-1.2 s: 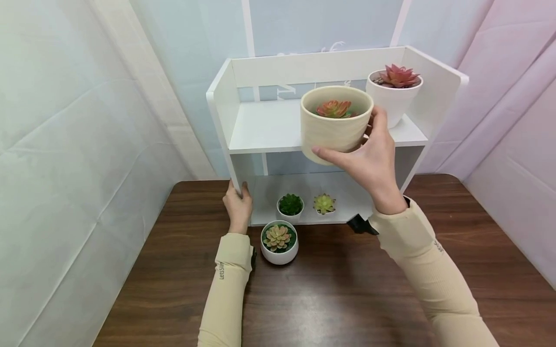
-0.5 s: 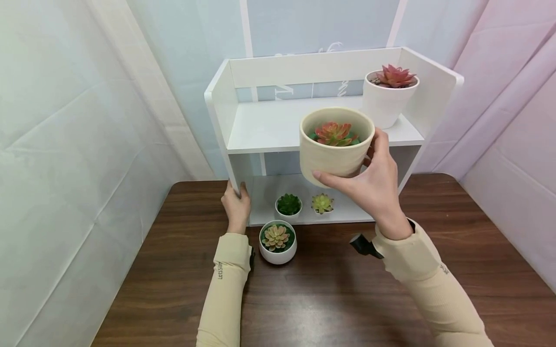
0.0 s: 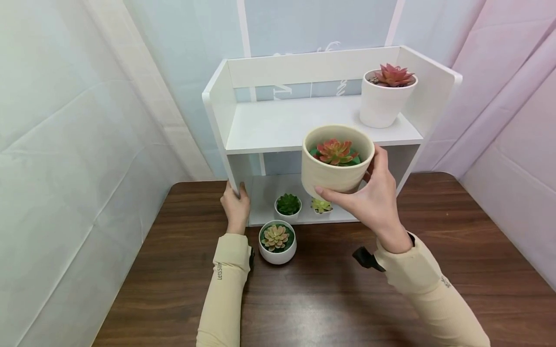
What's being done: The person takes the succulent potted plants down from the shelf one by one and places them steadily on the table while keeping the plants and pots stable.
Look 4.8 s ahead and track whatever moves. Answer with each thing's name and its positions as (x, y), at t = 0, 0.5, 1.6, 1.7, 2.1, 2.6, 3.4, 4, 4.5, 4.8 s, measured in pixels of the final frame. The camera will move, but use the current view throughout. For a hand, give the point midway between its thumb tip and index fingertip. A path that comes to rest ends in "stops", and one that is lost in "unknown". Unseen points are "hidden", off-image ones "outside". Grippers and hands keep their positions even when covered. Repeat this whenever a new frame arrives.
cream pot with red-green succulent: (336, 161) (334, 175) (328, 198) (328, 200) (329, 207) (328, 216) (326, 224) (323, 228) stops
right hand: (345, 166) (343, 180) (337, 203) (337, 205) (338, 213) (337, 222) (336, 229) (333, 233) stops

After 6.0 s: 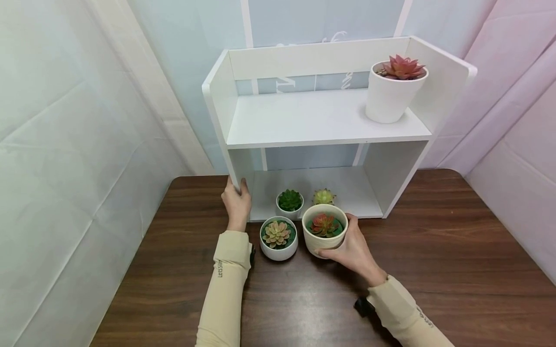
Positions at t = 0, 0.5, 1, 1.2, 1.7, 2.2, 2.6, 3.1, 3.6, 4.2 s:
right hand: (335, 234) (334, 235) (335, 238) (335, 237) (337, 236) (341, 222) (343, 213) (350, 202) (365, 183) (389, 154)

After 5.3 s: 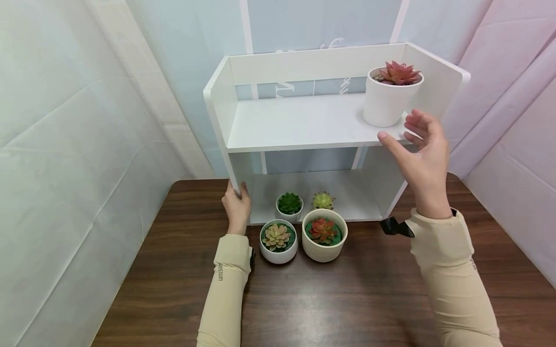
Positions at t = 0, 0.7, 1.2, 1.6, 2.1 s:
right hand: (403, 120) (407, 108) (403, 103) (400, 100) (399, 95)

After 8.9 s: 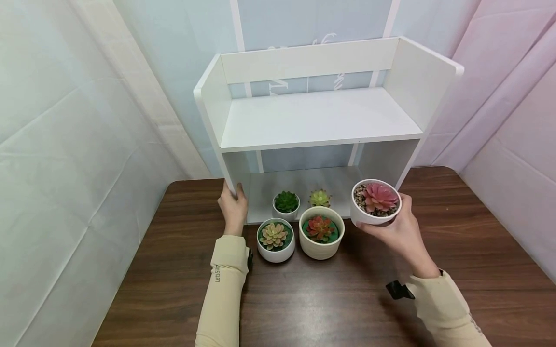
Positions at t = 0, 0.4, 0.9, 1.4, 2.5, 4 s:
tall white pot with pink succulent: (375, 204) (372, 211) (368, 219) (367, 224) (368, 226) (370, 228)
right hand: (381, 211) (381, 218) (377, 225) (378, 229) (379, 232) (381, 239)

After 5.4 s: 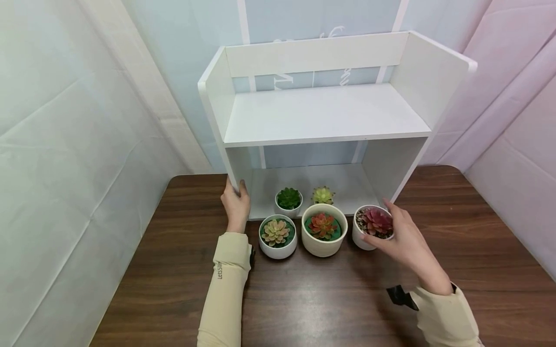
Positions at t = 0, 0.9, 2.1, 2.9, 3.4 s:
right hand: (380, 218) (324, 205) (296, 200) (293, 207) (294, 206)

